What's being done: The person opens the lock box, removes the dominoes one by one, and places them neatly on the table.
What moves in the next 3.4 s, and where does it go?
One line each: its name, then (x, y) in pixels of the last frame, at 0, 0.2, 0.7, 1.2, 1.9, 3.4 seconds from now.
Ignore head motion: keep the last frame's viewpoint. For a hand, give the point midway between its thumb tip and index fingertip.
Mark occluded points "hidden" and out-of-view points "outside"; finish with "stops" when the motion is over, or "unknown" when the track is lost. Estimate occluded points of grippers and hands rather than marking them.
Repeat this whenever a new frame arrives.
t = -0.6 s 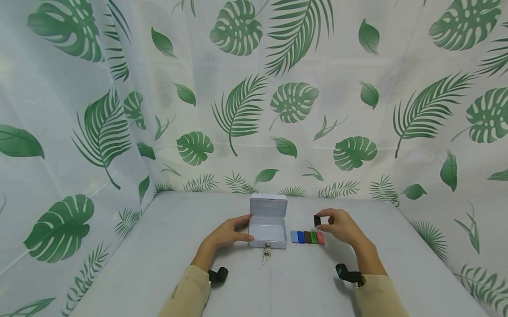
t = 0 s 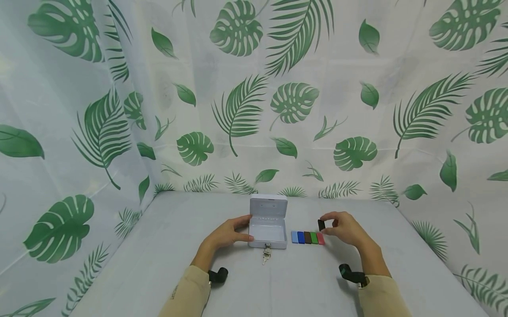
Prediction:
black domino: (321, 225) (322, 225) (324, 229) (326, 232) (327, 235) (326, 238)
right hand: (328, 225) (329, 227) (331, 230) (333, 232) (333, 235) (332, 238)

